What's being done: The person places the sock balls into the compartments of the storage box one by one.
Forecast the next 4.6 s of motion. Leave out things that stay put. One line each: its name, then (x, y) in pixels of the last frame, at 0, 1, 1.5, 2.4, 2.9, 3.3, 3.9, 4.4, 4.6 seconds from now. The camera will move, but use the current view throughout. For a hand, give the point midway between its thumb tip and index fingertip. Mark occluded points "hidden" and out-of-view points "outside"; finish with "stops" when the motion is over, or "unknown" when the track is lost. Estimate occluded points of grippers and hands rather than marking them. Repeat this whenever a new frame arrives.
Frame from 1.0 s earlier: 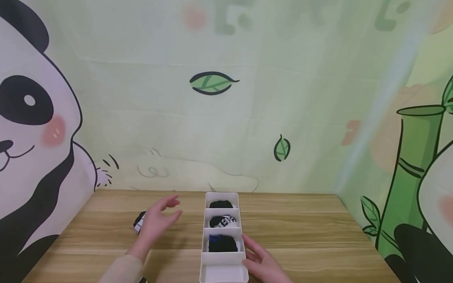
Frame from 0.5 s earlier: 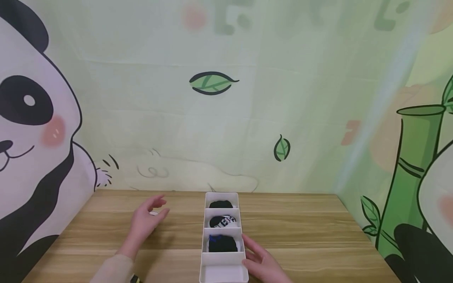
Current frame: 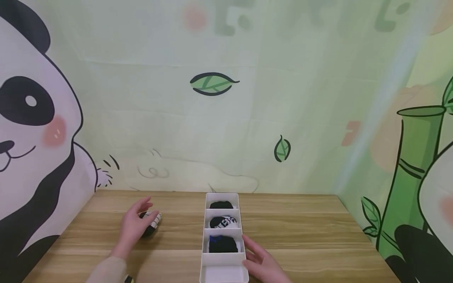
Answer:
black and white striped sock ball: (149, 223) (149, 221) (150, 222) (167, 220) (183, 224) (198, 236) (216, 250) (225, 261) (225, 263)
left hand: (158, 199) (156, 209) (156, 212) (171, 210) (187, 214) (201, 225) (217, 238) (226, 248) (228, 250)

